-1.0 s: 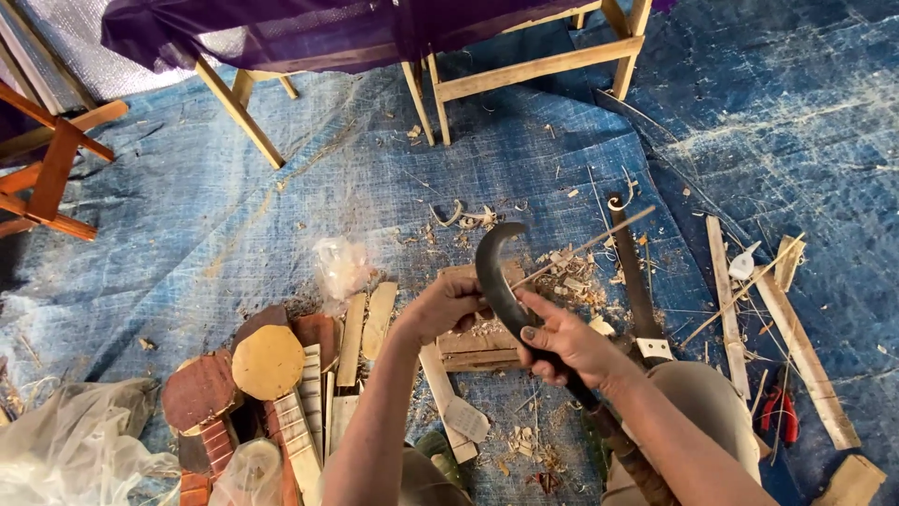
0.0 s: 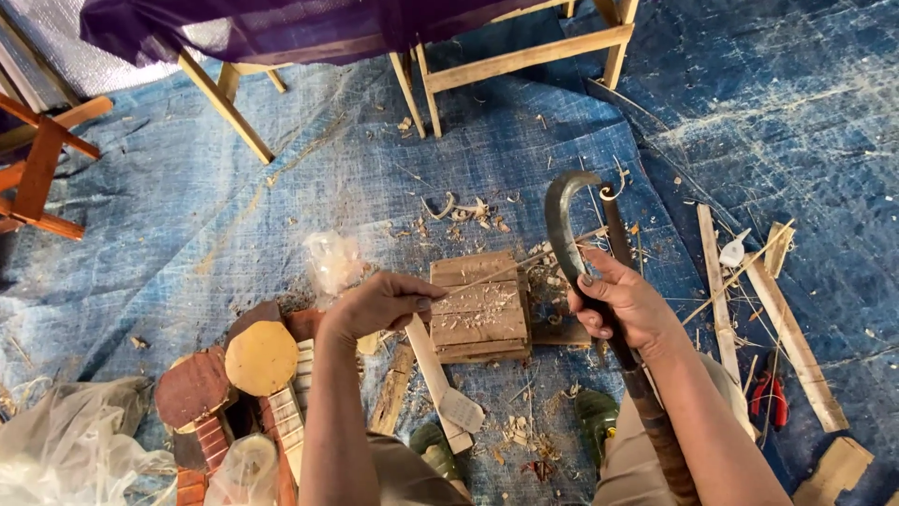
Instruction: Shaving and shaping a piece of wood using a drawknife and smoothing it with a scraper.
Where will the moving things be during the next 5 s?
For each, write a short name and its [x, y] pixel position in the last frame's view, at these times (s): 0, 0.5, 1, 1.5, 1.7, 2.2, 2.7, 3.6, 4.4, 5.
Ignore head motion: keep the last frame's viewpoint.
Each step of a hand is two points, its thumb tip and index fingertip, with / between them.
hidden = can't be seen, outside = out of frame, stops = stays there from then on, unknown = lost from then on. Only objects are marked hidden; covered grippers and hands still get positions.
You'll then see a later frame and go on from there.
curved billhook knife with wooden handle: [590, 294] [567, 300] [556, 300] [588, 294] [629, 295] [548, 311] [559, 306] [575, 301] [631, 271] [601, 311]
thin wooden stick: [517, 264] [486, 282] [545, 260] [501, 277] [502, 277] [503, 277] [568, 261] [498, 282] [448, 293] [498, 270]
left hand: [421, 305]/[440, 297] [422, 305]/[436, 294] [480, 304]/[487, 290] [431, 302]/[446, 296] [362, 270]/[375, 269] [494, 269]/[485, 271] [507, 287]/[506, 275] [481, 292]/[491, 285] [466, 298]/[470, 292] [458, 295]/[466, 286]
right hand: [584, 279]/[579, 249] [568, 293]/[561, 256] [555, 296]/[547, 264] [583, 284]/[579, 256] [616, 273]/[614, 248] [550, 302]/[543, 292] [559, 292]/[541, 270] [563, 288]/[557, 261] [617, 267]/[617, 228] [602, 298]/[589, 276]

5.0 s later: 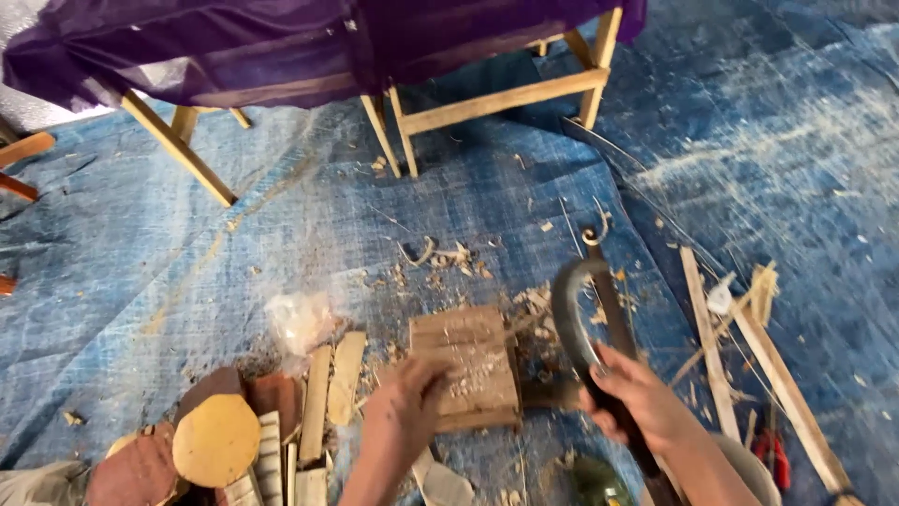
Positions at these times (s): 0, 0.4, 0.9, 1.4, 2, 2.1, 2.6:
curved billhook knife with wooden handle: [596, 382] [602, 384] [598, 455] [598, 477] [611, 477] [600, 467] [565, 438]
thin wooden stick: [485, 347] [511, 368] [532, 416] [573, 351] [584, 354] [588, 358] [574, 363]
left hand: [443, 378]/[451, 367] [447, 404]/[457, 395] [491, 438]/[495, 421] [508, 384]/[510, 385] [526, 401]/[516, 388] [523, 402]/[517, 394] [506, 410]/[510, 399]
right hand: [596, 370]/[579, 341] [614, 396]/[589, 377] [596, 453]/[584, 442] [596, 470]/[587, 464] [601, 461]/[600, 463] [592, 455]/[593, 457] [564, 431]/[539, 393]

